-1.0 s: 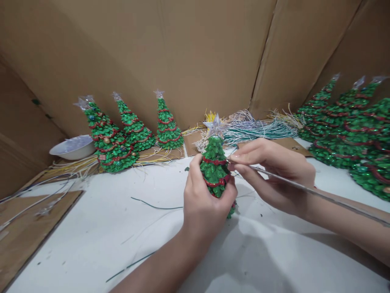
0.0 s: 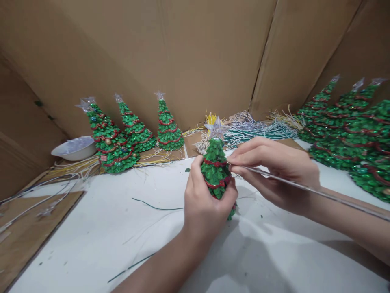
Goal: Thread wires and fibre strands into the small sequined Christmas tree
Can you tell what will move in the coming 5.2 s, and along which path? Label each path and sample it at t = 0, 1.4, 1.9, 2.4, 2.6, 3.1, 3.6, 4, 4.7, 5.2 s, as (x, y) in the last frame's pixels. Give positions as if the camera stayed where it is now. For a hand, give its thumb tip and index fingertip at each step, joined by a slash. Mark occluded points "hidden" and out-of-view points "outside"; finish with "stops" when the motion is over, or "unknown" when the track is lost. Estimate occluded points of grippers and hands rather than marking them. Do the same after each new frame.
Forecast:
long thin flat metal tool: (312, 190) (315, 183) (318, 184) (319, 183) (316, 184) (319, 189) (317, 189) (318, 193) (320, 191) (318, 178)
right hand: (232, 173)/(232, 174) (235, 168)/(240, 174) (235, 166)/(242, 175) (237, 169)/(246, 178) (237, 168)/(244, 173) (236, 167)/(242, 176) (237, 168)/(243, 175) (235, 169)/(242, 179) (237, 170)/(241, 179) (233, 164)/(239, 174)

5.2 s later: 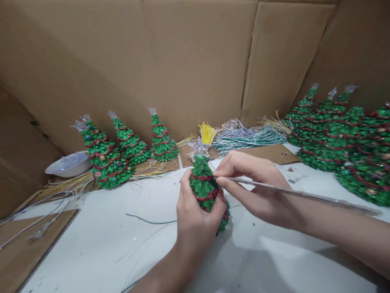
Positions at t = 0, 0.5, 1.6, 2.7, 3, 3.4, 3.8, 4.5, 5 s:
long thin flat metal tool: (289, 192) (259, 156) (267, 168) (253, 160) (273, 168) (284, 186) (294, 202) (294, 184) (296, 198)
right hand: (218, 180)/(224, 189) (215, 165)/(224, 178) (216, 172)/(218, 183) (218, 162)/(222, 181) (219, 172)/(222, 180) (219, 180)/(217, 181) (220, 180)/(213, 187) (221, 178)/(218, 183) (219, 177)/(216, 186)

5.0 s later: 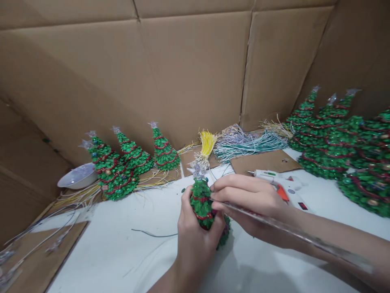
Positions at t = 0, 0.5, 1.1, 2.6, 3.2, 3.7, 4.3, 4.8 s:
long thin flat metal tool: (286, 230) (288, 208) (280, 209) (278, 206) (254, 182) (240, 179) (237, 178) (267, 186)
right hand: (217, 204)/(214, 210) (218, 202)/(219, 209) (214, 200)/(219, 209) (218, 196)/(222, 204) (216, 187)/(224, 199) (216, 182)/(225, 191) (218, 179)/(223, 188) (219, 188)/(226, 198)

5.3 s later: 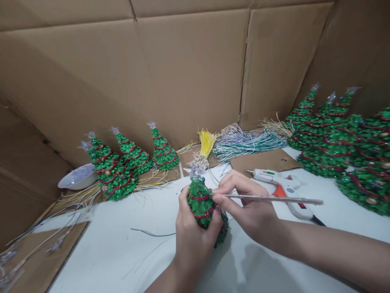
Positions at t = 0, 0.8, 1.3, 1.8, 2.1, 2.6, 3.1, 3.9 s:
long thin flat metal tool: (266, 198) (242, 178) (263, 190) (256, 190) (254, 191) (244, 178) (240, 178) (247, 181)
right hand: (214, 196)/(222, 204) (214, 185)/(221, 195) (219, 194)/(223, 199) (215, 196)/(218, 200) (214, 197)/(219, 202) (212, 185)/(226, 195) (215, 184)/(227, 194) (214, 187)/(224, 198)

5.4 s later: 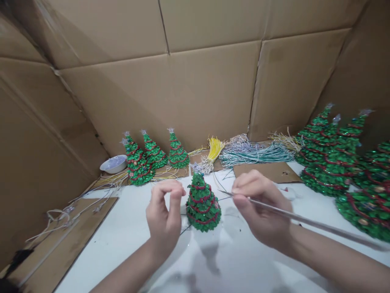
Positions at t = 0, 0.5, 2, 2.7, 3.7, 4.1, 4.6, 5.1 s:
small green sequined Christmas tree: (202, 203) (202, 203) (200, 206) (201, 205) (199, 213) (189, 210) (172, 226) (173, 221)
long thin flat metal tool: (299, 218) (239, 204) (239, 217) (234, 218) (253, 188) (263, 192) (257, 187) (252, 181)
left hand: (174, 190)/(182, 197) (180, 175)/(180, 169) (209, 199)/(204, 186) (210, 200)/(203, 186) (204, 205)/(205, 184) (191, 190)/(191, 177) (171, 191)/(171, 171) (187, 194)/(176, 179)
right hand: (232, 199)/(236, 204) (209, 194)/(205, 192) (208, 200)/(208, 198) (206, 199)/(208, 200) (226, 173)/(222, 173) (225, 174)/(223, 177) (235, 189)/(243, 191) (222, 183)/(211, 182)

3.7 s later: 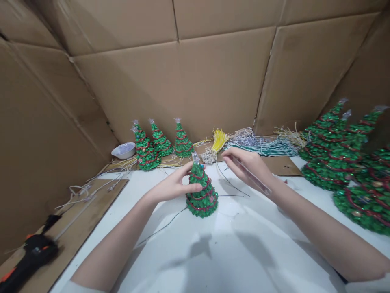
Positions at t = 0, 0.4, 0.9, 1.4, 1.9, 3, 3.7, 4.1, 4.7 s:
small green sequined Christmas tree: (200, 190) (192, 185) (180, 190) (181, 187) (199, 206) (203, 195) (206, 191) (207, 195) (207, 206)
long thin flat metal tool: (251, 174) (259, 177) (254, 172) (250, 168) (264, 187) (247, 217) (242, 211) (254, 200) (238, 212)
left hand: (205, 186)/(207, 169) (194, 172)/(195, 162) (178, 168)/(178, 153) (191, 172)/(182, 160) (210, 188)/(201, 179) (204, 184)/(197, 179) (205, 183)/(198, 176) (204, 184)/(197, 171) (207, 202)/(194, 176)
right hand: (227, 160)/(223, 160) (226, 160)/(224, 163) (234, 177)/(242, 179) (223, 168)/(213, 167) (219, 186)/(211, 178) (213, 191)/(208, 195) (215, 186)/(212, 194) (224, 181)/(222, 182) (219, 193)/(214, 191)

